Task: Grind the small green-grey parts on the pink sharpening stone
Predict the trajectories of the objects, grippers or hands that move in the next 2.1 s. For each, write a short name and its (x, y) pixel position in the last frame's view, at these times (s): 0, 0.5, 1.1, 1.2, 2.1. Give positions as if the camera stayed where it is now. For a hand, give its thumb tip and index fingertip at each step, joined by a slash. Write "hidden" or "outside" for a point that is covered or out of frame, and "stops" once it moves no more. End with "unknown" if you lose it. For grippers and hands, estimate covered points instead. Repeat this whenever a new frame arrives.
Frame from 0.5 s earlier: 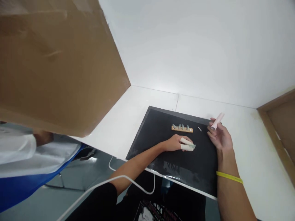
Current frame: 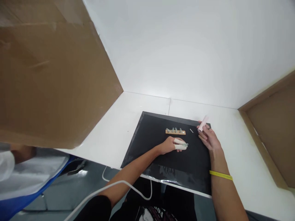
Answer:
pink stick-shaped tool: (203, 123) (201, 124) (200, 124) (201, 124) (231, 99)
small green-grey nail tip on holder: (186, 145) (186, 146) (194, 136) (196, 124) (188, 98)
left hand: (188, 151)/(187, 149) (188, 150)/(186, 149) (197, 140)/(194, 137) (199, 129)/(196, 127) (187, 99)/(186, 100)
right hand: (202, 129)/(200, 123) (199, 127)/(196, 123) (198, 126)/(196, 123) (199, 126)/(197, 123) (202, 103)/(210, 92)

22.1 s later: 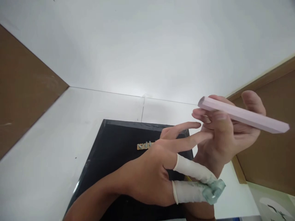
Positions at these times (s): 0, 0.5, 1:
pink stick-shaped tool: (243, 115) (252, 125) (252, 163)
small green-grey nail tip on holder: (215, 192) (184, 151) (169, 136)
left hand: (210, 193)/(207, 193) (180, 150)/(185, 152) (165, 136)/(174, 138)
right hand: (210, 109)/(248, 97) (227, 122)/(246, 112) (199, 147)/(247, 151)

